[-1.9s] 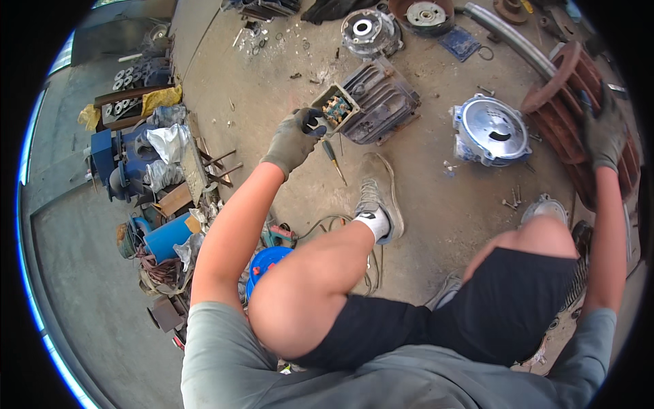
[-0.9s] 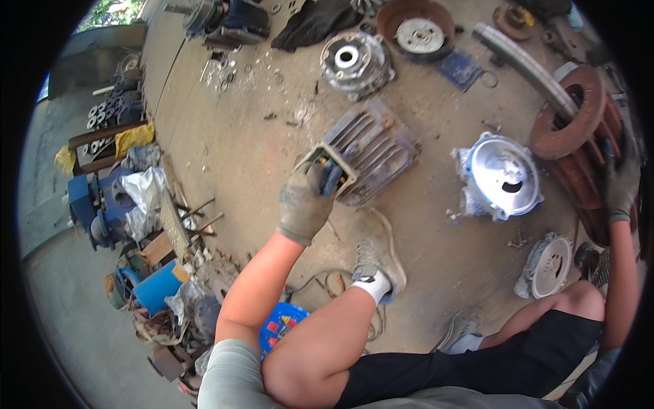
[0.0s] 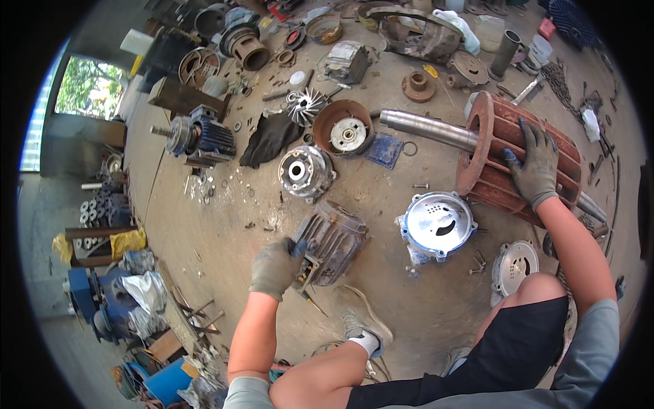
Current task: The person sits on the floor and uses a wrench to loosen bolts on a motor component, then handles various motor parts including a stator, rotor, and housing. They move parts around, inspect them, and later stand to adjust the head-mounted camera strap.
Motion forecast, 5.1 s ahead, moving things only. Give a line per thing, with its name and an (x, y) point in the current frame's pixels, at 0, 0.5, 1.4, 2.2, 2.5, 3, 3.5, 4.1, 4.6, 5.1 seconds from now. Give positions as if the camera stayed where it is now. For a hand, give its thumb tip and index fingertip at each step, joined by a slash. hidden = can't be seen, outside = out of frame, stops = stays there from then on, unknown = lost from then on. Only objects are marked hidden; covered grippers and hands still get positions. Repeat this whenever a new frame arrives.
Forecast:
grey hand-crank insulation tester: (346, 62) (346, 62) (302, 13) (138, 378) (317, 367) (415, 319) (404, 315) stops
black test lead with alligator clip: hidden hidden hidden hidden hidden hidden (397, 341) (330, 344) (298, 355) (285, 361)
thin red test lead with alligator clip: hidden hidden hidden hidden hidden hidden hidden (347, 322) (347, 322) (317, 337)
left hand: (304, 239)/(291, 242) (344, 76)/(310, 55) (300, 16)/(280, 11) outside/(79, 322) (319, 388)/(274, 356) (398, 330)/(407, 301) (388, 323)/(374, 295) (330, 334)/(341, 322) (290, 346)/(293, 339) (276, 353)/(270, 344)
right hand: (511, 152)/(525, 119) (511, 161)/(525, 125) (507, 157)/(523, 124) (498, 140)/(514, 112) (500, 134)/(515, 107) (466, 264)/(494, 187) (417, 294)/(432, 289) (352, 336)/(356, 331) (343, 305)/(337, 300) (337, 317)/(335, 313)

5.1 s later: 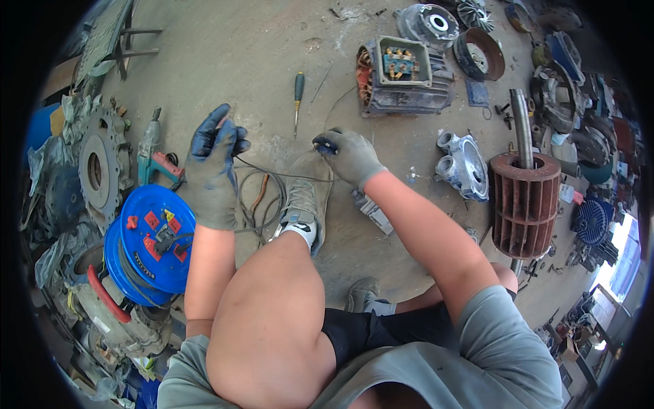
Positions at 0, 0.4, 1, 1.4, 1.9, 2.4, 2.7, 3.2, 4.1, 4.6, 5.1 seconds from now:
black test lead with alligator clip: (233, 148) (286, 77) (334, 65) (350, 48) (355, 50) (355, 47) (356, 49) (356, 48) (361, 45) stops
thin red test lead with alligator clip: (321, 147) (532, 149) (495, 92) (463, 75) (421, 59) (412, 60) (408, 70) (411, 66) (404, 97) (413, 85) (404, 60)
left hand: (230, 125)/(226, 108) (292, 72)/(288, 51) (352, 45)/(352, 49) (352, 35)/(357, 43) (351, 32)/(357, 42) (344, 32)/(320, 25) (355, 44)/(354, 45) (356, 45)/(354, 51) (401, 113)/(393, 93) (395, 118)/(384, 101) (401, 174)/(395, 153)
right hand: (325, 149)/(322, 142) (531, 152)/(521, 130) (503, 101)/(496, 86) (474, 79)/(463, 72) (425, 63)/(425, 61) (418, 66)/(414, 56) (421, 80)/(416, 67) (420, 74)/(416, 64) (420, 99)/(409, 90) (417, 89)/(416, 72) (419, 57)/(405, 50)

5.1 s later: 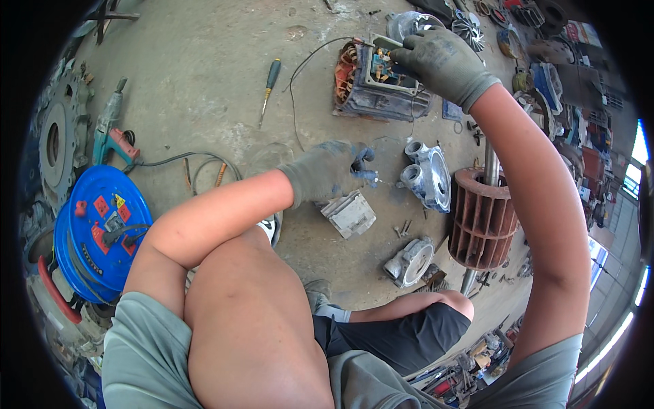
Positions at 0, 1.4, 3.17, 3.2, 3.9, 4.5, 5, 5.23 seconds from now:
thin red test lead with alligator clip: (393, 63) (444, 128) stops
left hand: (369, 179)/(364, 156) (328, 226)/(356, 213) (321, 210)/(358, 192) (321, 211)/(359, 192) (319, 210)/(353, 188) stops
right hand: (409, 63)/(397, 53) (372, 244)/(374, 236) (352, 239)/(348, 241) (361, 233)/(358, 232) (352, 224)/(353, 220) (361, 225)/(357, 224) (350, 227)/(347, 227) (372, 214)/(368, 212)

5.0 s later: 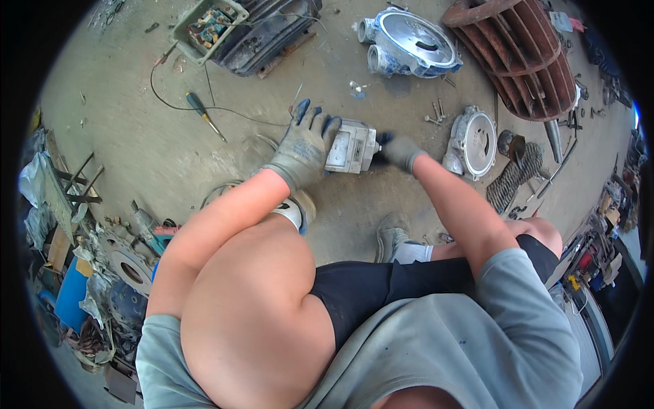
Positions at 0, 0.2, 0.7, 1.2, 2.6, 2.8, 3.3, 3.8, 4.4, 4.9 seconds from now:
left hand: (322, 159)/(334, 117) (324, 161)/(335, 118) (325, 160)/(341, 121) (328, 161)/(344, 121) (320, 157)/(322, 113) (319, 154)/(323, 113) (316, 151)/(320, 113) (317, 151)/(320, 115) (318, 153)/(322, 113) (327, 153)/(329, 115)
right hand: (375, 150)/(375, 151) (386, 124)/(383, 123) (405, 155)/(406, 168) (420, 62)/(366, 44) (380, 169)/(381, 167) (386, 135)/(384, 130) (375, 146)/(374, 142) (383, 130)/(379, 135) (394, 140)/(405, 169) (314, 46)/outside

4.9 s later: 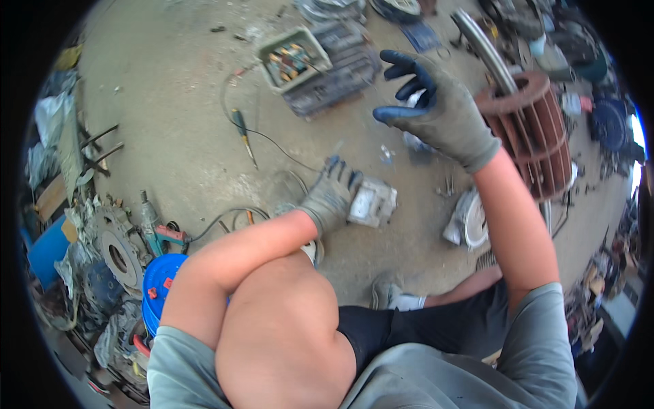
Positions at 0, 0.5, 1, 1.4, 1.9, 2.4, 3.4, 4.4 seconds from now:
thin red test lead with alligator clip: (312, 72) (295, 66) (306, 54) (306, 51) (313, 67) stops
right hand: (381, 117)/(385, 59) (300, 65)/(286, 50) (308, 53)/(303, 40) (304, 51)/(294, 29) (406, 201)/(406, 190) (388, 231)/(386, 229) (391, 208)/(392, 208) (415, 195)/(412, 200)

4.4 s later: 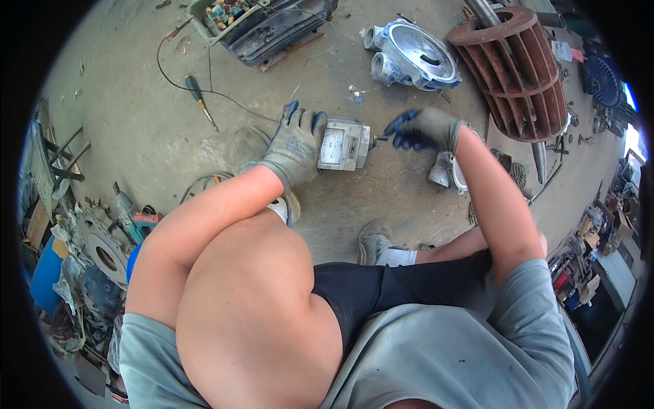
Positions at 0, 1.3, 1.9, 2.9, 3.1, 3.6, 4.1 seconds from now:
thin red test lead with alligator clip: (253, 10) (248, 3) outside hidden hidden hidden hidden
right hand: (393, 135)/(391, 142) (241, 7)/outside outside (388, 150)/(384, 137) (362, 169)/(362, 167) (381, 143)/(386, 140) (373, 168)/(373, 165)

